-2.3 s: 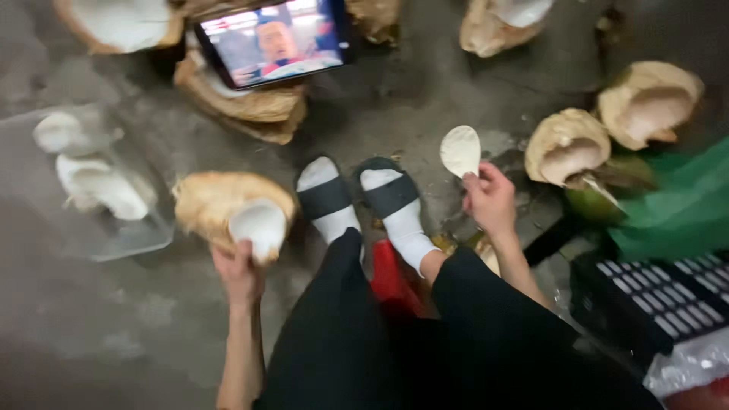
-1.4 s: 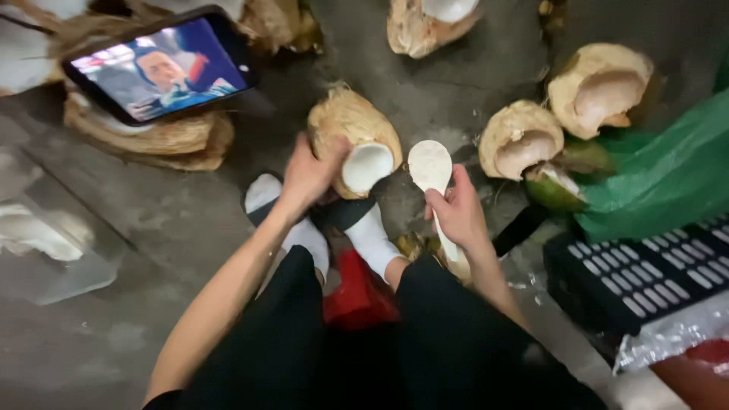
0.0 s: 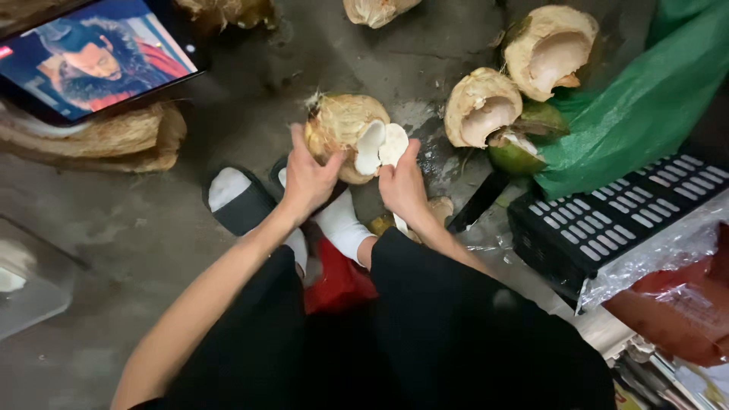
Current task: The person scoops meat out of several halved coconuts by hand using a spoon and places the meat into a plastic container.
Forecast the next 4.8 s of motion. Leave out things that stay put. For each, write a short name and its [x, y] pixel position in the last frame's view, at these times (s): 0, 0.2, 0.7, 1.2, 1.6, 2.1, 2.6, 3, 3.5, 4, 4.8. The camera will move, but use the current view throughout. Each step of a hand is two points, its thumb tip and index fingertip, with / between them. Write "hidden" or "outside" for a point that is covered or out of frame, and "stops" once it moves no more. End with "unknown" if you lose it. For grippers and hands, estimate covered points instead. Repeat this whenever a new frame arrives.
white plastic spoon: [394, 159] [393, 157] [386, 143] [382, 144] [383, 139] [380, 146] [378, 138] [376, 134] [375, 132] [393, 116] [426, 87]
large tan coconut half: [347, 134] [344, 130] [344, 118] [348, 117] [345, 112] [348, 115] [347, 107] [354, 103] [356, 102] [351, 99] [352, 82]
white coconut meat cup: [370, 147] [368, 146] [360, 143] [362, 145] [358, 139] [359, 145] [355, 141] [355, 137] [356, 135] [349, 135] [343, 141]
left hand: [348, 150]/[316, 135] [344, 143]/[309, 120] [340, 117]/[313, 88] [344, 118]/[317, 92] [338, 110]/[313, 77] [345, 110]/[322, 88] [343, 110]/[326, 76] [353, 101]/[321, 72] [354, 94]/[328, 66] [352, 84]/[332, 51] [348, 77]/[330, 51]
right hand: [392, 166]/[410, 142] [387, 167]/[408, 137] [384, 152]/[391, 139] [378, 154]/[395, 127] [385, 150]/[393, 125] [380, 153]/[392, 129] [378, 144]/[378, 129] [377, 144]/[384, 123] [376, 142]/[381, 124] [389, 135]/[374, 105] [358, 112]/[341, 118]

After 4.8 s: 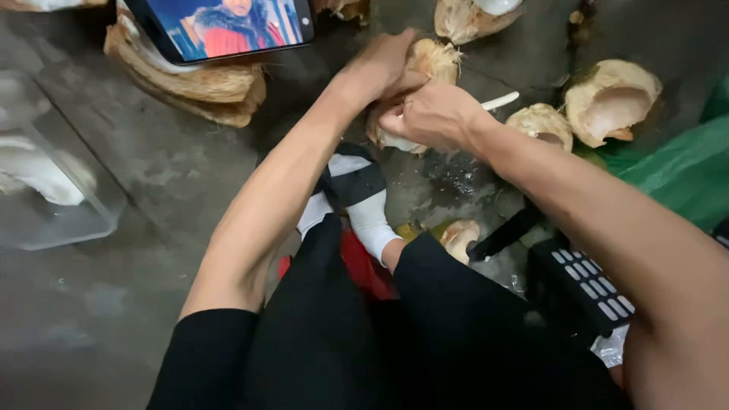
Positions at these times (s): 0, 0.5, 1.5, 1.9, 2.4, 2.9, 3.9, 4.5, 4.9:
white plastic spoon: [492, 104] [408, 118] [436, 160] [428, 149] [420, 158] [406, 146] [429, 136] [410, 171] [462, 118]
large tan coconut half: [421, 85] [417, 95] [416, 97] [417, 99] [421, 103] [419, 93] [410, 104] [403, 106] [403, 106]
white coconut meat cup: [399, 139] [404, 134] [405, 130] [404, 130] [406, 133] [412, 121] [425, 112] [371, 146] [226, 193]
left hand: [420, 80]/[409, 53] [422, 80]/[407, 46] [420, 78]/[401, 49] [419, 79]/[401, 57] [421, 81]/[406, 65] [408, 77]/[383, 51] [400, 99]/[365, 81] [336, 131]/[365, 116] [190, 196]/[210, 177]
right hand: [420, 115]/[404, 116] [451, 131]/[427, 109] [457, 165]/[477, 173] [465, 151]/[463, 159] [436, 171]/[430, 151] [418, 168]/[419, 146] [433, 156]/[437, 148] [414, 183]/[422, 165] [429, 137]/[447, 137]

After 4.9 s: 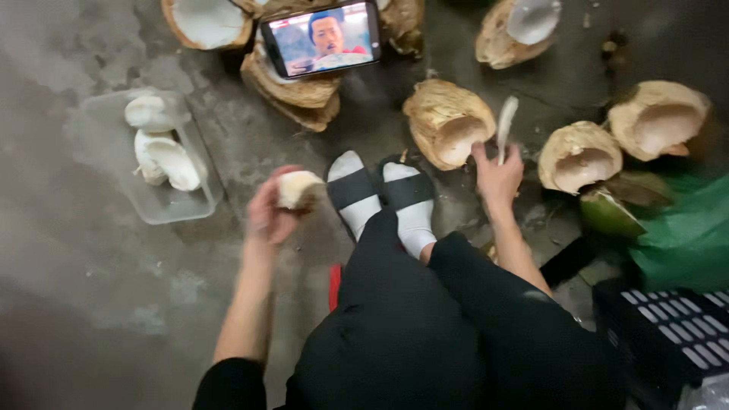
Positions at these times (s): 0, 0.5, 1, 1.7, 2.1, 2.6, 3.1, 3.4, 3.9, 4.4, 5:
white plastic spoon: [505, 128] [506, 159] [602, 109] [545, 48] [475, 139] [484, 167] [479, 171] [475, 164] [476, 140] [473, 121] [472, 133]
large tan coconut half: [449, 123] [478, 122] [663, 35] stops
white coconut meat cup: [298, 189] [169, 193] stops
small coconut half: [517, 31] [517, 31] [517, 31] [510, 34] [448, 116] [464, 121] [474, 118] [481, 124] [485, 109] [470, 98] [470, 97]
small white coconut meat piece: [533, 19] [533, 19] [533, 19] [522, 30] [450, 125] [461, 130] [467, 133] [473, 138] [469, 127] [459, 124] [460, 127]
left hand: [276, 176]/[291, 165] [206, 203]/[223, 188] [316, 177]/[328, 173] [398, 142]/[400, 136] [433, 146]/[412, 110] [443, 157]/[431, 107] [444, 163]/[448, 111] [444, 167]/[456, 117] [463, 153]/[462, 98] [442, 134]/[461, 95] [448, 137]/[461, 95]
right hand: [474, 145]/[491, 146] [472, 160]/[483, 164] [607, 84]/[587, 88] [509, 47]/[557, 30] [463, 151]/[470, 145] [482, 178]/[491, 168] [476, 180]/[491, 168] [471, 177]/[491, 164] [473, 154]/[487, 136] [483, 138]/[479, 111] [486, 149]/[489, 135]

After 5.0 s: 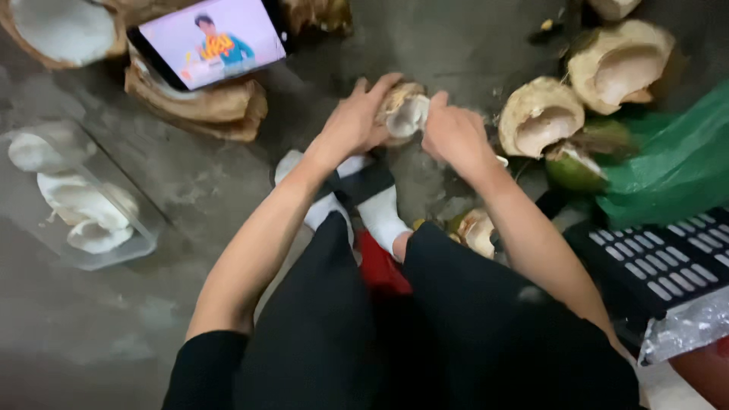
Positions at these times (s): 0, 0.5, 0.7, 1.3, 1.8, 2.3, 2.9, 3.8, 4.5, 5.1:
white plastic spoon: [423, 112] [432, 164] [417, 156] [404, 160] [388, 137] [301, 124] [382, 74] [508, 168] outside outside
small coconut half: [401, 113] [391, 136] [391, 136] [383, 146] [344, 171] [344, 171] [344, 171] [473, 197] [511, 194] [511, 194]
small white coconut meat piece: [407, 115] [406, 114] [402, 111] [407, 107] [375, 126] [159, 216] [88, 242] [70, 223] stops
left hand: [395, 127]/[402, 75] [394, 140]/[385, 78] [399, 145]/[372, 88] [392, 145]/[371, 95] [328, 136]/[327, 105] [112, 223]/[123, 202] [79, 251]/[39, 256] [237, 217]/[237, 208] [299, 144]/[307, 136] [304, 158]/[311, 153]
right hand: [441, 128]/[441, 112] [407, 130]/[425, 119] [403, 125]/[406, 132] [401, 128]/[397, 137] [386, 144]/[389, 134] [326, 124]/[296, 94] [378, 95]/[378, 77] [487, 164]/[489, 160] outside outside

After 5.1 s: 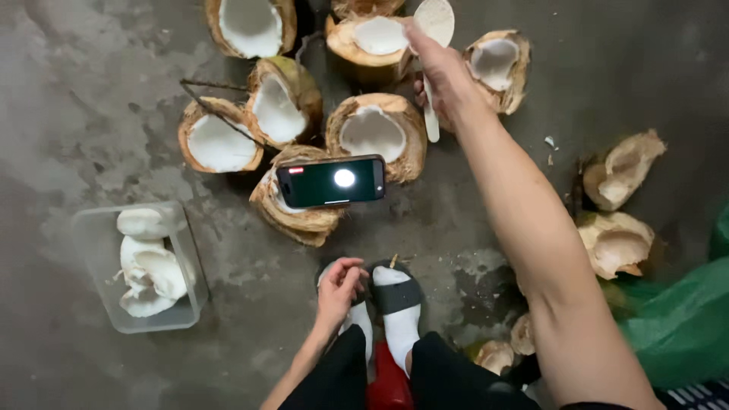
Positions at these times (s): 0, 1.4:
white plastic spoon: [433, 51] [509, 274]
green-sided coconut half: [371, 48] [434, 254]
left hand: [357, 266]/[363, 262] [420, 266]/[405, 231]
right hand: [404, 29]/[405, 51] [492, 289]/[503, 266]

